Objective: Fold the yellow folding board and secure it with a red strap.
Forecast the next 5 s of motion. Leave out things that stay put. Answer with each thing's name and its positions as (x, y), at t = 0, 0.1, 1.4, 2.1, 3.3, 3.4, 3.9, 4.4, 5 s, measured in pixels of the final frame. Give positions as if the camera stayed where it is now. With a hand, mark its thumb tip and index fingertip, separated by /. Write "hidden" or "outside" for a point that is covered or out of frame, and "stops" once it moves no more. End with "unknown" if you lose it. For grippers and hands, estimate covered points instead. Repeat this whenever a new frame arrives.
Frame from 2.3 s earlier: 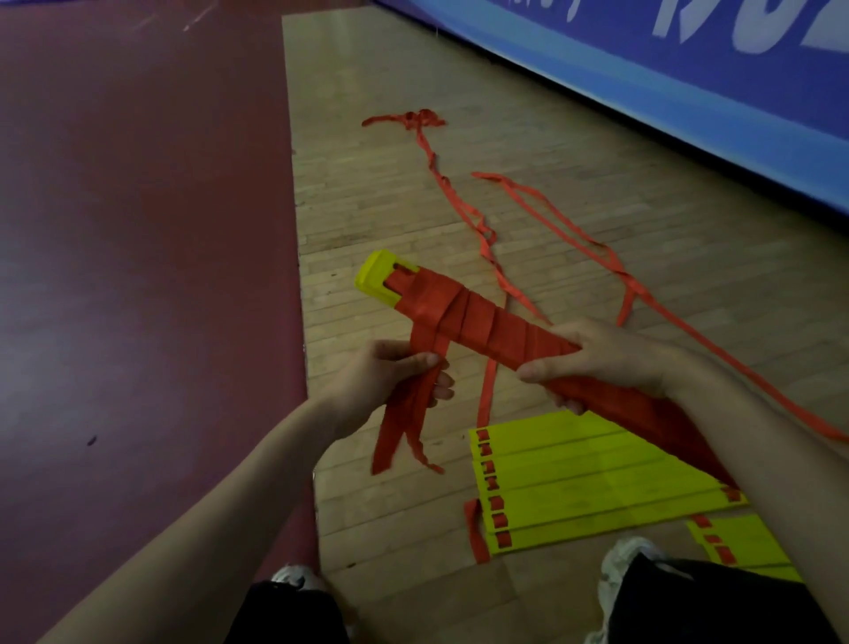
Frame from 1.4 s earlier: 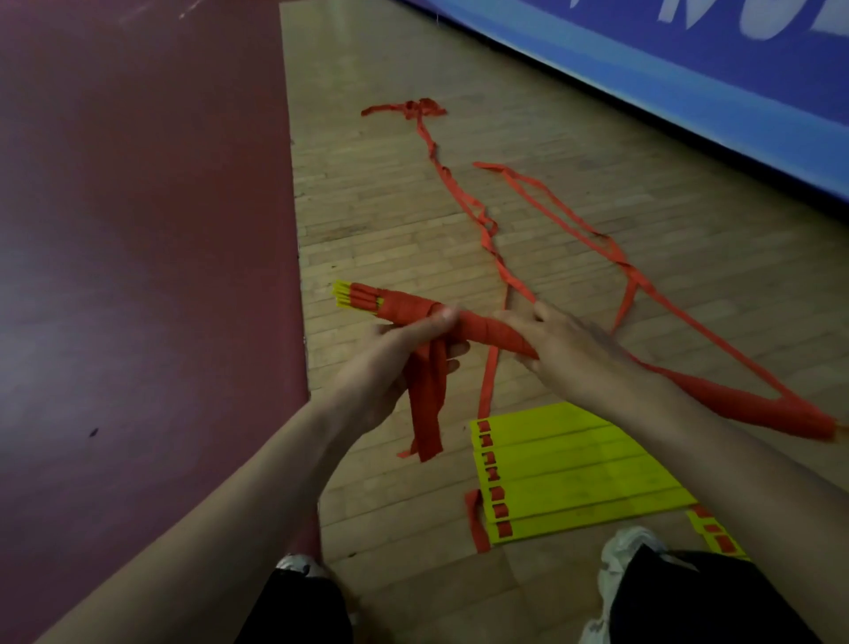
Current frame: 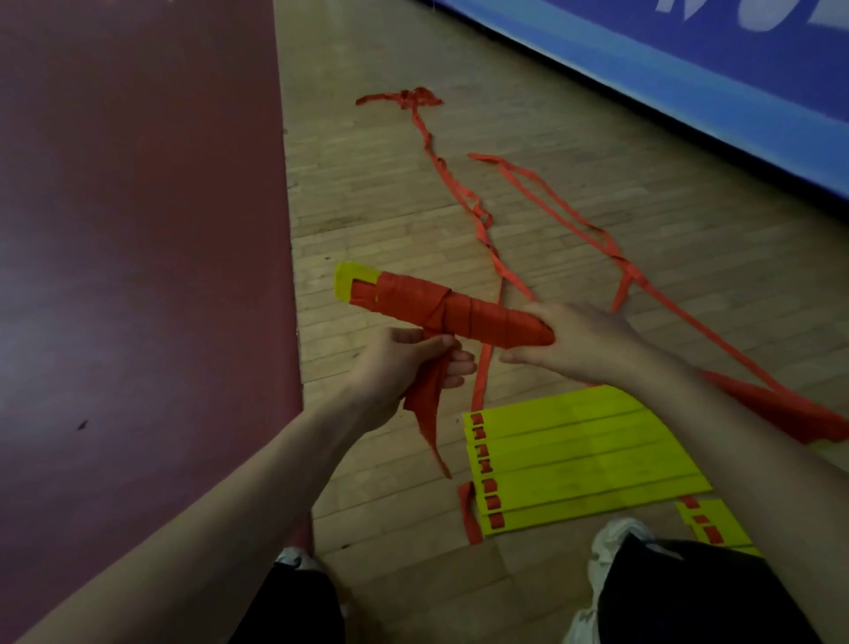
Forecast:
yellow folding board wrapped in red strap: (564, 340) (561, 340) (525, 336) (552, 349) (507, 350) (511, 350) (541, 354) (541, 355) (492, 334)
left hand: (450, 340)/(462, 349) (443, 336)/(456, 344) (436, 328)/(457, 338) (444, 351)/(460, 348) (425, 308)/(438, 310) (426, 309)/(441, 312) (434, 348)/(446, 347) (430, 356)/(438, 347) (417, 303)/(426, 303)
right hand: (494, 354)/(503, 327) (488, 350)/(491, 308) (499, 341)/(501, 345) (488, 351)/(464, 304) (509, 369)/(514, 373) (506, 369)/(511, 371) (502, 359)/(513, 359) (480, 354)/(451, 303) (491, 354)/(500, 356)

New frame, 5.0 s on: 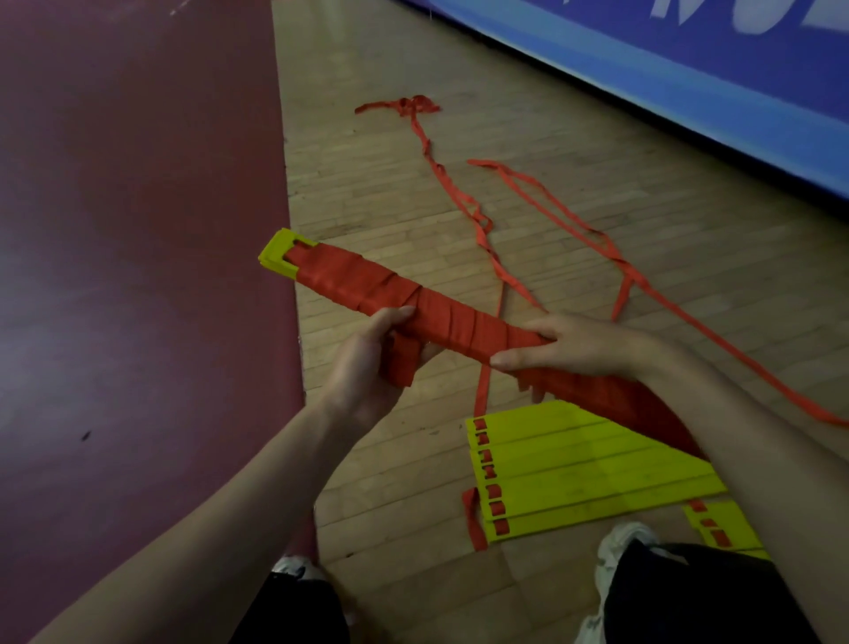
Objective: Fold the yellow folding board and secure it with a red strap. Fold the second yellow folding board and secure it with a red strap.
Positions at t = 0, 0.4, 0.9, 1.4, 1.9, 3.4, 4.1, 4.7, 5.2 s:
yellow folding board wrapped in red strap: (494, 340) (485, 353) (469, 377) (387, 358) (345, 425) (364, 442) stops
yellow slatted folding board with red strap: (597, 462) (597, 462) (597, 462) (597, 462) (597, 462) (594, 464) (505, 420) (495, 414) (494, 400)
left hand: (418, 310)/(427, 310) (407, 328)/(415, 338) (383, 324)/(384, 333) (348, 314)/(348, 318) (329, 385)/(327, 387) (550, 497)/(544, 456) (405, 436)/(408, 407) (450, 466)/(447, 453) (457, 427)/(467, 418)
right hand: (493, 360)/(502, 362) (472, 368)/(471, 350) (445, 377)/(420, 320) (394, 376)/(394, 343) (351, 432)/(349, 414) (600, 460)/(596, 433) (501, 459)/(492, 428) (530, 460)/(537, 434) (575, 437)/(565, 429)

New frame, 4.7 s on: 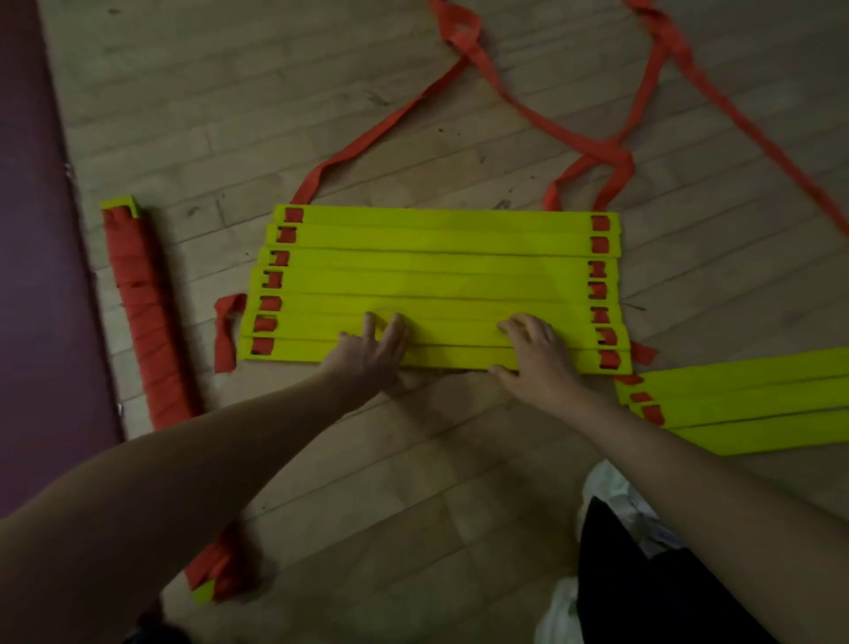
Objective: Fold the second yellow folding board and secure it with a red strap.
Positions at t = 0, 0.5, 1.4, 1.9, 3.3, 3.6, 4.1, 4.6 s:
yellow slatted folding board with red strap: (438, 285) (437, 265) (426, 269) (425, 283) (423, 315) (421, 319) (416, 336) (414, 336)
left hand: (366, 380)/(362, 356) (371, 326)/(389, 306) (371, 296)/(377, 291) (377, 323)/(378, 315) (362, 284)/(396, 292) (382, 317)/(385, 315) (380, 329)/(381, 321) (383, 300)/(409, 308)
right hand: (490, 362)/(502, 319) (566, 329)/(548, 314) (476, 344)/(485, 336) (444, 341)/(453, 304) (458, 348)/(452, 337) (440, 358)/(444, 360) (442, 340)/(461, 324) (442, 348)/(453, 356)

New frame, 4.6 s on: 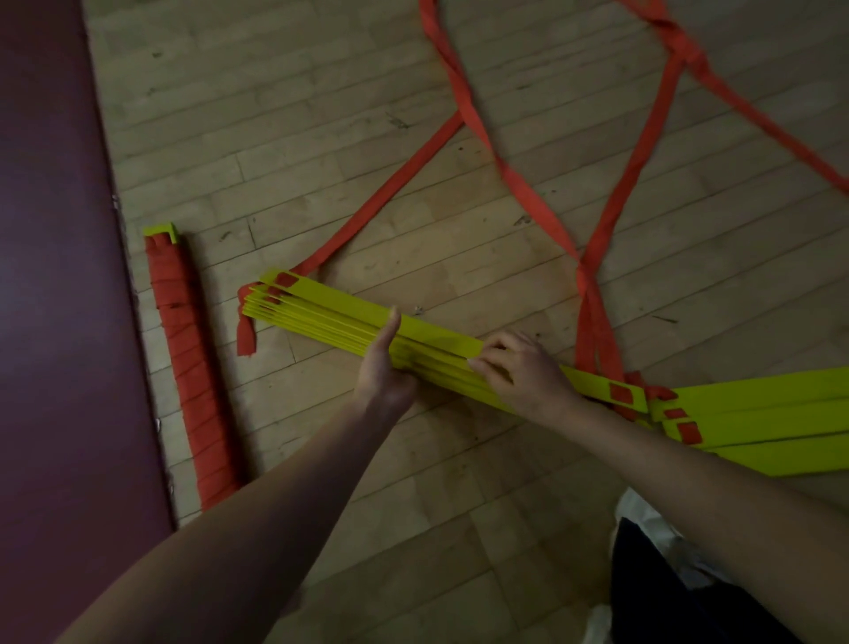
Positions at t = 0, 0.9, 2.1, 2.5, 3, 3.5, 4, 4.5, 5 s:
yellow slatted folding board with red strap: (438, 352) (439, 354) (386, 335) (388, 344) (390, 342) (403, 380) (449, 398) (455, 410) (445, 419)
left hand: (408, 317)/(433, 324) (408, 313)/(425, 326) (341, 285)/(351, 300) (345, 296)/(340, 312) (371, 275)/(373, 302) (383, 281)/(404, 331) (453, 315)/(468, 351) (443, 315)/(489, 363) (429, 266)/(476, 308)
right hand: (467, 364)/(477, 372) (476, 354)/(474, 333) (544, 321)/(563, 333) (543, 301)/(542, 321) (513, 299)/(507, 300) (511, 282)/(509, 289) (475, 266)/(474, 261) (459, 246)/(462, 242) (461, 224)/(470, 217)

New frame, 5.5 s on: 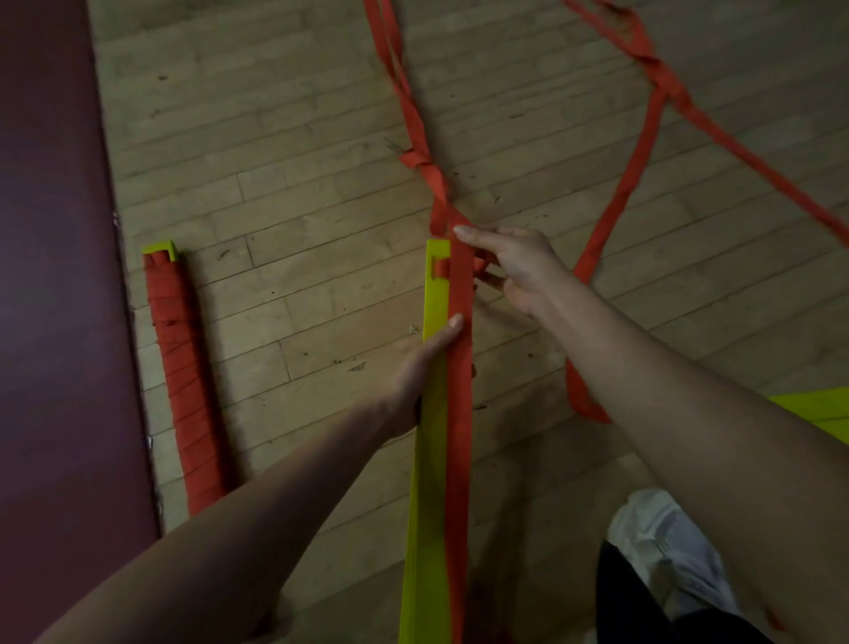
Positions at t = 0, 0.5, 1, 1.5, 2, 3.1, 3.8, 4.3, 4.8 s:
yellow slatted folding board with red strap: (438, 451) (426, 447) (388, 437) (391, 441) (398, 463) (382, 464) (365, 443) (369, 434) (373, 430)
left hand: (464, 318)/(477, 353) (452, 295)/(466, 337) (418, 285)/(436, 331) (426, 290)/(428, 326) (464, 315)/(456, 343) (470, 339)/(447, 299) (434, 326)/(430, 298) (428, 317)/(442, 319) (435, 299)/(446, 320)
right hand: (454, 232)/(467, 233) (446, 220)/(451, 224) (461, 274)/(466, 276) (448, 292)/(454, 285) (429, 269)/(414, 288) (451, 282)/(456, 263) (455, 274)/(443, 294) (458, 307)/(449, 315) (486, 271)/(463, 209)

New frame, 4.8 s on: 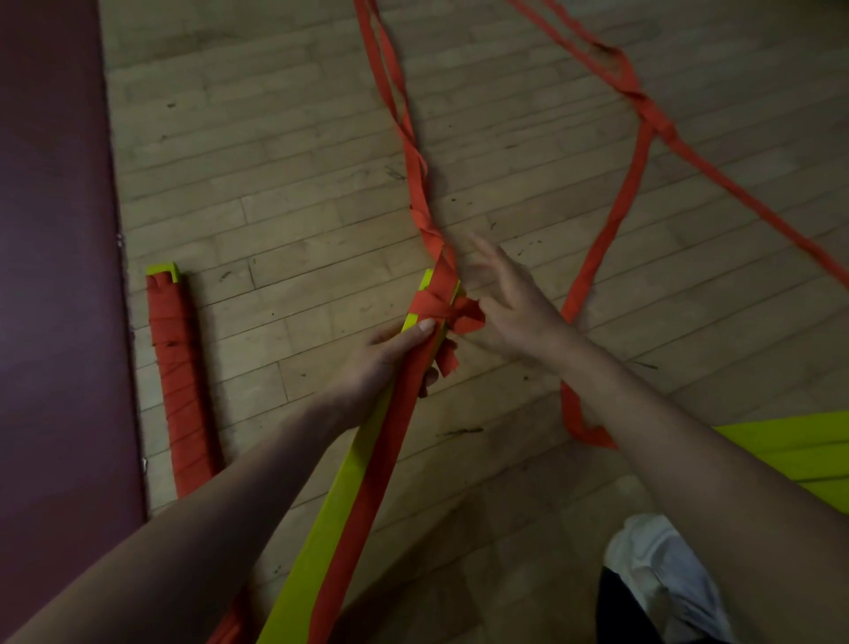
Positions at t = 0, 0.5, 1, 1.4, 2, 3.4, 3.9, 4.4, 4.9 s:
yellow slatted folding board with red strap: (370, 454) (352, 453) hidden hidden hidden hidden hidden hidden hidden
left hand: (433, 325)/(444, 344) (525, 284)/(530, 314) unknown
right hand: (482, 298)/(460, 238) (552, 192)/(521, 181) unknown

